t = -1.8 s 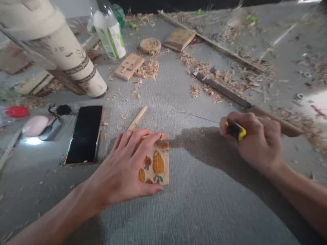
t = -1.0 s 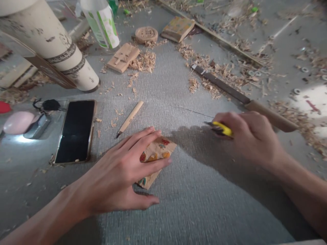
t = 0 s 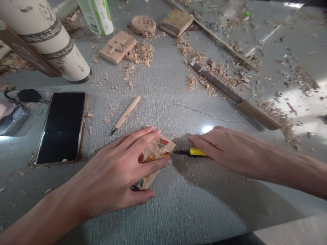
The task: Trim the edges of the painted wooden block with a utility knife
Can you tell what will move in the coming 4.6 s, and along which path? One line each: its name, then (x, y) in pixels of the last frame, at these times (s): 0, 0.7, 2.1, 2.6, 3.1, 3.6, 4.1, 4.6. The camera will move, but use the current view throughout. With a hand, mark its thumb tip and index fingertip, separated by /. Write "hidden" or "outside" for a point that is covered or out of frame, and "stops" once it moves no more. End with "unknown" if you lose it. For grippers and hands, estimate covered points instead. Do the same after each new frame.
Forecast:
yellow and black utility knife: (197, 152) (193, 153) (191, 146) (189, 147) (198, 141) (189, 145) (185, 140) (182, 139)
right hand: (188, 140)/(207, 156) (185, 140)/(211, 159) (184, 136)/(201, 149) (182, 135)/(202, 149) (196, 131)/(215, 147) (180, 134)/(201, 148) (172, 131)/(199, 137) (171, 130)/(201, 133)

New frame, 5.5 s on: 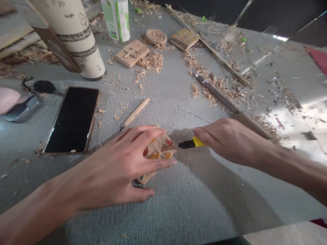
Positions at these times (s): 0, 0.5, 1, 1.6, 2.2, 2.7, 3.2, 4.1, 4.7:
yellow and black utility knife: (197, 142) (193, 148) (187, 158) (186, 158) (182, 162) (187, 161) (185, 158) (186, 163) (183, 160)
left hand: (147, 180)/(169, 163) (148, 167)/(156, 147) (147, 165)/(157, 141) (148, 164)/(157, 146) (149, 165)/(156, 147) (148, 166)/(155, 148) (150, 166)/(155, 150) (154, 170)/(156, 147) (153, 167)/(154, 151)
right hand: (191, 130)/(209, 145) (186, 135)/(206, 150) (185, 147)/(198, 160) (184, 146)/(197, 159) (186, 149)/(195, 158) (183, 147)/(200, 165) (185, 146)/(201, 160) (181, 150)/(196, 170) (181, 148)/(199, 164)

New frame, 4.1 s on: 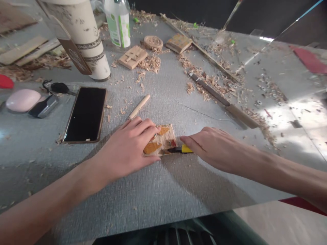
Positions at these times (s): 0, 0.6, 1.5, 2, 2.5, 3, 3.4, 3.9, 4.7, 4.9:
wooden block painted with orange fruit and red flowers: (158, 140) (158, 141) (158, 140) (158, 139) (163, 120) (165, 132) (166, 132) (175, 135) (174, 139) (172, 138)
yellow and black utility knife: (185, 148) (183, 147) (183, 142) (181, 145) (221, 113) (221, 113) (221, 130) (223, 135) (234, 112) (233, 111)
left hand: (158, 156)/(159, 135) (157, 154)/(157, 138) (156, 154)/(158, 133) (156, 155)/(158, 133) (154, 132)/(174, 116) (162, 142)/(170, 123) (160, 141)/(172, 140) (171, 160)/(182, 166) (165, 134)/(173, 134) (165, 137)/(172, 131)
right hand: (181, 137)/(195, 155) (181, 136)/(197, 149) (177, 131)/(195, 144) (184, 135)/(191, 144) (216, 107)/(205, 121) (225, 104)/(226, 122) (222, 113)/(205, 131) (221, 123)/(205, 136) (229, 105)/(224, 114) (233, 100)/(224, 114)

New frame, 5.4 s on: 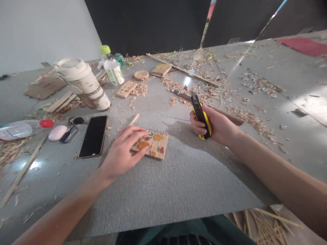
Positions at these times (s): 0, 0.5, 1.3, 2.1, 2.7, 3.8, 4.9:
wooden block painted with orange fruit and red flowers: (151, 144) (150, 147) (152, 148) (156, 146) (152, 154) (153, 154) (155, 156)
yellow and black utility knife: (201, 116) (198, 119) (183, 140) (176, 144) (173, 142) (172, 138) (191, 115)
left hand: (146, 144)/(149, 136) (151, 157)/(150, 130) (155, 157)/(151, 134) (147, 149)/(149, 147) (166, 153)/(148, 150) (156, 165)/(153, 148) (149, 164)/(159, 154)
right hand: (198, 103)/(195, 119) (198, 105)/(197, 127) (181, 131)/(196, 144) (177, 137)/(186, 147) (174, 135)/(182, 144) (169, 129)/(184, 140) (190, 114)/(195, 120)

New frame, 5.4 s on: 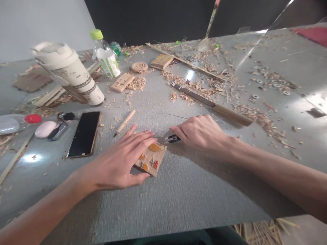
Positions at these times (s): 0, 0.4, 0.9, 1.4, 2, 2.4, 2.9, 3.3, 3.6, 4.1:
wooden block painted with orange fruit and red flowers: (151, 157) (152, 157) (149, 159) (147, 160) (147, 161) (144, 166) (145, 166) (145, 165) stops
yellow and black utility knife: (175, 138) (175, 140) (169, 142) (171, 148) (172, 139) (177, 149) (172, 152) (171, 148) (170, 145) (168, 140)
left hand: (149, 171)/(159, 141) (159, 182)/(161, 138) (150, 176)/(160, 144) (146, 177)/(160, 148) (147, 183)/(155, 145) (160, 186)/(143, 153) (159, 181)/(145, 153) (158, 183)/(143, 162) (157, 183)/(142, 163) (163, 192)/(146, 171)
right hand: (170, 127)/(187, 139) (169, 130)/(187, 142) (161, 131)/(177, 136) (166, 137)/(185, 145) (169, 131)/(183, 140) (172, 153)/(180, 151) (165, 155)/(177, 154) (164, 151)/(174, 150) (162, 150)/(172, 147) (159, 142)/(166, 137)

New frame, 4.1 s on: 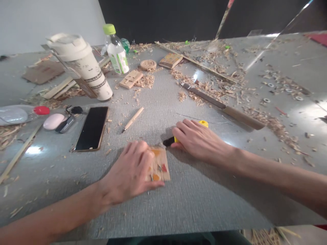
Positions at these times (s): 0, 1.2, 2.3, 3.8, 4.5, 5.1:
wooden block painted with orange fruit and red flowers: (155, 165) (155, 162) (162, 163) (162, 169) (163, 170) (161, 163)
yellow and black utility knife: (176, 140) (183, 145) (191, 138) (201, 131) (195, 153) (200, 150)
left hand: (172, 191)/(154, 169) (160, 174)/(157, 154) (166, 179)/(162, 156) (166, 188)/(163, 163) (167, 186)/(164, 162) (165, 179)/(162, 154)
right hand: (167, 141)/(174, 136) (175, 146)/(187, 145) (193, 125)/(205, 139) (199, 132)/(199, 129) (194, 156)/(193, 157) (198, 151)/(195, 148)

